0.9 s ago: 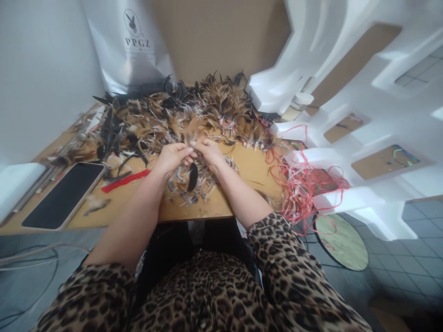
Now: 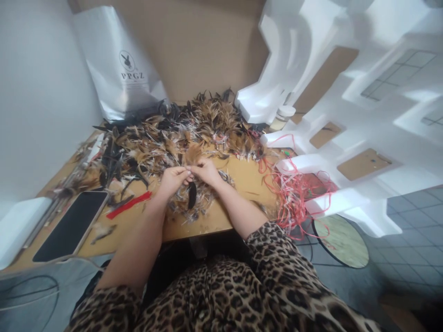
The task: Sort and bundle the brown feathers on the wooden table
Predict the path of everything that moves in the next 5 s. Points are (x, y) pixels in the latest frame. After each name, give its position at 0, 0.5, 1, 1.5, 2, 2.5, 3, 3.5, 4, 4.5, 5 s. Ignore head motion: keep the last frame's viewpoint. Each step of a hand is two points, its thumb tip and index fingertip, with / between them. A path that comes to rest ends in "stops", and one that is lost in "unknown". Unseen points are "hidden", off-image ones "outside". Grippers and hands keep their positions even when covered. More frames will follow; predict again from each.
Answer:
bunch of brown feathers: (192, 156) (166, 150) (169, 151) (170, 151) (173, 155) (178, 153) (177, 155) (174, 154) (174, 155) (167, 152) (167, 152)
left hand: (192, 173)/(192, 175) (172, 162)/(173, 162) (175, 165)/(175, 166) (176, 167)/(176, 166) (177, 169)/(178, 168) (184, 170)/(186, 170) (185, 171)/(186, 171) (182, 170)/(183, 170) (182, 169)/(182, 168) (173, 164)/(175, 166) (173, 164)/(174, 165)
right hand: (186, 167)/(193, 172) (203, 162)/(201, 162) (205, 164)/(205, 161) (201, 154)/(200, 155) (193, 160)/(192, 160) (185, 163)/(186, 166) (184, 165)/(187, 168) (182, 171)/(182, 163) (181, 172)/(181, 164) (200, 154)/(199, 154) (194, 173)/(195, 174)

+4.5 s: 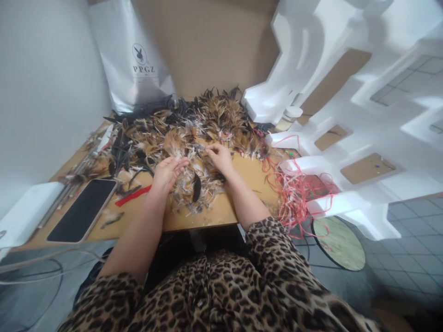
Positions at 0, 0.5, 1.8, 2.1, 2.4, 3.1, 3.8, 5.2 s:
bunch of brown feathers: (174, 146) (175, 146) (183, 149) (184, 149) (177, 145) (177, 145) (181, 148) (185, 148)
left hand: (180, 158)/(181, 160) (180, 157)/(181, 158) (189, 162)/(189, 163) (190, 163)/(190, 164) (183, 159)/(183, 160) (182, 158)/(183, 160) (187, 162)/(188, 162) (190, 164)/(191, 165)
right hand: (206, 149)/(205, 150) (199, 168)/(199, 169) (189, 155)/(192, 158) (187, 156)/(191, 159) (191, 159)/(192, 160) (192, 159)/(194, 161) (195, 149)/(200, 154) (188, 157)/(191, 160)

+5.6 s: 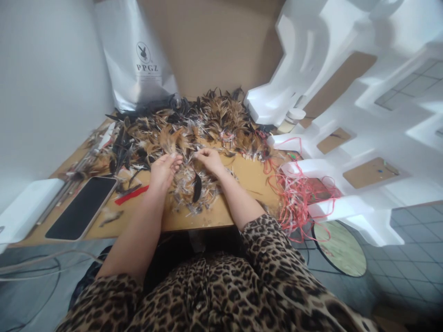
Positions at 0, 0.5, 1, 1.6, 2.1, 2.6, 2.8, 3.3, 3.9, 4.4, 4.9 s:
bunch of brown feathers: (172, 142) (171, 142) (174, 144) (183, 147) (182, 145) (183, 146) (184, 146) (186, 146) (187, 147) (174, 142) (172, 142)
left hand: (177, 154)/(178, 155) (177, 154)/(178, 155) (180, 157)/(181, 157) (187, 162)/(189, 161) (188, 160)/(189, 160) (188, 161)/(189, 161) (190, 162)/(190, 163) (190, 164)/(191, 164) (190, 163)/(191, 166) (179, 155)/(180, 155) (179, 155)/(180, 155)
right hand: (194, 155)/(195, 157) (193, 164)/(190, 164) (201, 149)/(198, 149) (196, 152)/(193, 151) (189, 154)/(192, 157) (188, 155)/(190, 157) (187, 156)/(190, 158) (186, 158)/(189, 160) (186, 158)/(190, 160) (219, 145)/(217, 146) (213, 146)/(214, 147)

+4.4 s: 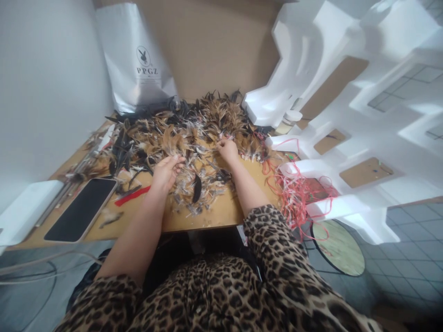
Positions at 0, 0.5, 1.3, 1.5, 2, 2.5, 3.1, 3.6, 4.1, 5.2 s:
bunch of brown feathers: (174, 144) (172, 144) (182, 148) (183, 149) (179, 148) (180, 148) (180, 148) (180, 148) (184, 146) (185, 145)
left hand: (179, 157)/(180, 156) (179, 156)/(180, 157) (187, 162)/(189, 163) (188, 163)/(189, 163) (185, 161)/(184, 163) (185, 161)/(185, 162) (186, 161)/(186, 163) (187, 163)/(187, 162) (188, 162)/(188, 164) (190, 163)/(191, 164)
right hand: (218, 146)/(217, 147) (212, 147)/(213, 148) (195, 150)/(197, 154) (191, 153)/(194, 156) (191, 153)/(195, 159) (186, 158)/(190, 160) stops

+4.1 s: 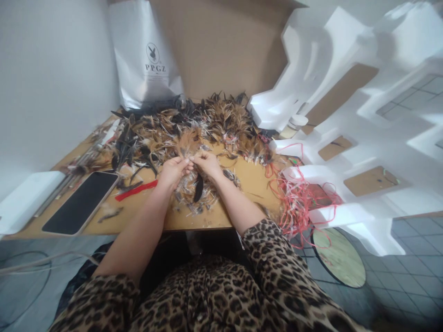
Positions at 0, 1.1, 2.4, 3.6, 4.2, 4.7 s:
bunch of brown feathers: (188, 144) (189, 143) (172, 140) (166, 141) (168, 142) (176, 142)
left hand: (191, 160)/(191, 162) (194, 161)/(194, 162) (180, 152)/(181, 153) (175, 152)/(177, 152) (178, 152)/(179, 153) (184, 155)/(185, 154)
right hand: (190, 157)/(195, 160) (192, 156)/(194, 158) (198, 149)/(197, 148) (191, 155)/(196, 158) (196, 148)/(200, 150) (185, 146)/(191, 150)

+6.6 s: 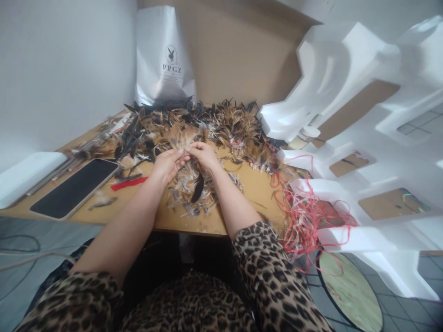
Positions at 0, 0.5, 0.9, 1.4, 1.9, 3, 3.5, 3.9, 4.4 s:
bunch of brown feathers: (182, 138) (187, 136) (189, 137) (192, 136) (183, 132) (177, 136) (186, 138) (191, 140) (197, 142)
red strip: (129, 183) (129, 183) (129, 183) (129, 183) (129, 183) (129, 183) (129, 183) (129, 183) (122, 177)
right hand: (185, 148)/(189, 149) (189, 146)/(194, 148) (189, 148)/(191, 146) (187, 148)/(190, 149) (186, 148)/(188, 146) (184, 151)/(180, 145) unknown

